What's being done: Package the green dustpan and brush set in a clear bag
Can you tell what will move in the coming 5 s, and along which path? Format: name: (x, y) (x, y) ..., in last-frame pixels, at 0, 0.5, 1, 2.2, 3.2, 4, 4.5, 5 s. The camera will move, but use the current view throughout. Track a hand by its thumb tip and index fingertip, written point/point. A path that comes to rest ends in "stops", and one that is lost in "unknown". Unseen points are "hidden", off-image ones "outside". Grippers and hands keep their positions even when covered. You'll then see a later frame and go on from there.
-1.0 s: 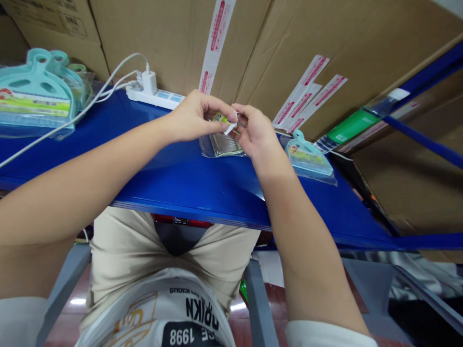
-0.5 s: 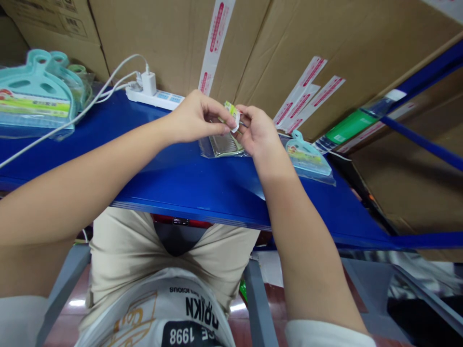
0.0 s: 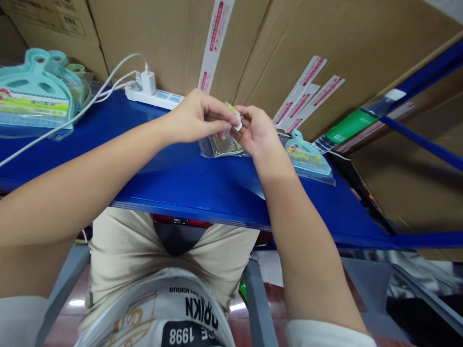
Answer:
yellow-green paper label: (234, 116) (233, 118) (215, 123) (200, 117) (198, 121) (186, 134) stops
green dustpan and brush set in clear bag: (226, 144) (226, 144) (226, 144) (226, 144) (215, 139) (218, 139) (212, 134) (210, 134)
left hand: (234, 134)/(234, 129) (239, 146)/(223, 146) (229, 109)/(208, 97) (208, 106)/(189, 96) (196, 111)/(196, 99) (195, 132)/(199, 127) (192, 122)/(193, 120) (194, 123)/(193, 121)
right hand: (233, 104)/(234, 110) (239, 101)/(237, 109) (223, 93)/(223, 102) (206, 134)/(216, 135) (216, 135)/(216, 138) (217, 133)/(217, 137) (212, 142)/(212, 137) (214, 140)/(215, 129)

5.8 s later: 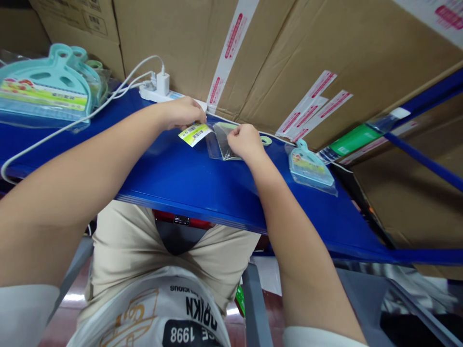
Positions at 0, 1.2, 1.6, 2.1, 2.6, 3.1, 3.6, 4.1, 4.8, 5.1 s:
yellow-green paper label: (195, 133) (208, 149) (214, 149) (218, 145) (218, 138) (220, 145) (220, 146) (223, 147) stops
green dustpan and brush set in clear bag: (226, 142) (233, 154) (233, 155) (236, 157) (235, 147) stops
left hand: (205, 129)/(203, 125) (218, 146)/(225, 142) (218, 147)/(229, 140) (221, 143)/(232, 131) (217, 147)/(226, 127) (223, 146)/(222, 121) (226, 142)/(220, 130) (229, 142)/(228, 131) (221, 139)/(226, 129) (223, 136)/(221, 123)
right hand: (232, 139)/(224, 143) (228, 143)/(229, 141) (224, 140)/(228, 138) (220, 138)/(225, 130) (263, 131)/(261, 130) (263, 141)/(261, 142) (261, 144)/(259, 147) stops

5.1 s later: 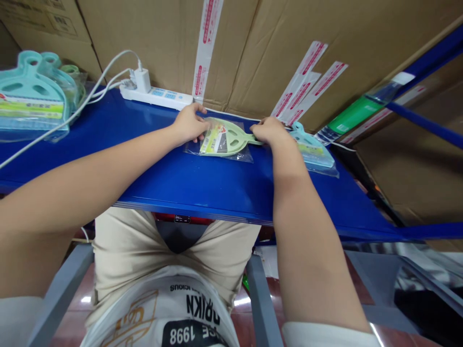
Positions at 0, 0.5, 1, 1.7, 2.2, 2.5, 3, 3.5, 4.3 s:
yellow-green paper label: (213, 138) (217, 138) (218, 138) (219, 137) (220, 138) (219, 139) (219, 139) (219, 140) (234, 137)
green dustpan and brush set in clear bag: (228, 139) (227, 139) (228, 139) (227, 139) (228, 140) (228, 139) (228, 139) (228, 139) (240, 138)
left hand: (211, 129)/(208, 116) (213, 133)/(207, 121) (212, 134)/(207, 121) (214, 135)/(208, 121) (214, 140)/(212, 127) (210, 141)/(214, 125) (207, 139)/(213, 128) (205, 137)/(212, 126) (200, 138)/(206, 132)
right hand: (251, 132)/(253, 135) (251, 132)/(253, 135) (250, 133)/(252, 136) (250, 133)/(250, 137) (250, 133)/(250, 136) (250, 133)/(250, 136) (249, 136)/(248, 139) (248, 136)/(247, 141) (268, 135)/(264, 128)

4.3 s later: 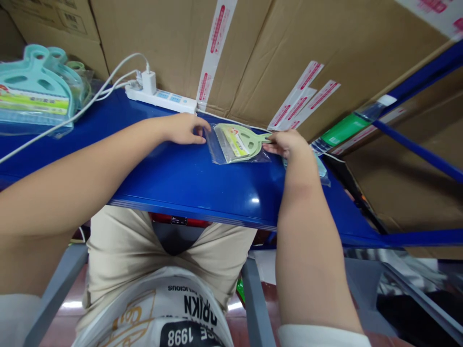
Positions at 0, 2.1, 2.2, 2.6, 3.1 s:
yellow-green paper label: (235, 143) (304, 172) (300, 173) (298, 167) (300, 165)
green dustpan and brush set in clear bag: (240, 144) (302, 161) (299, 161) (297, 157) (299, 157)
left hand: (203, 142)/(209, 136) (214, 150)/(212, 152) (213, 150)/(212, 152) (209, 150)/(210, 152) (209, 150)/(209, 152)
right hand: (267, 143)/(263, 136) (306, 155)/(312, 158) (306, 167)/(311, 171) (305, 181)/(303, 183) (304, 182)/(299, 183)

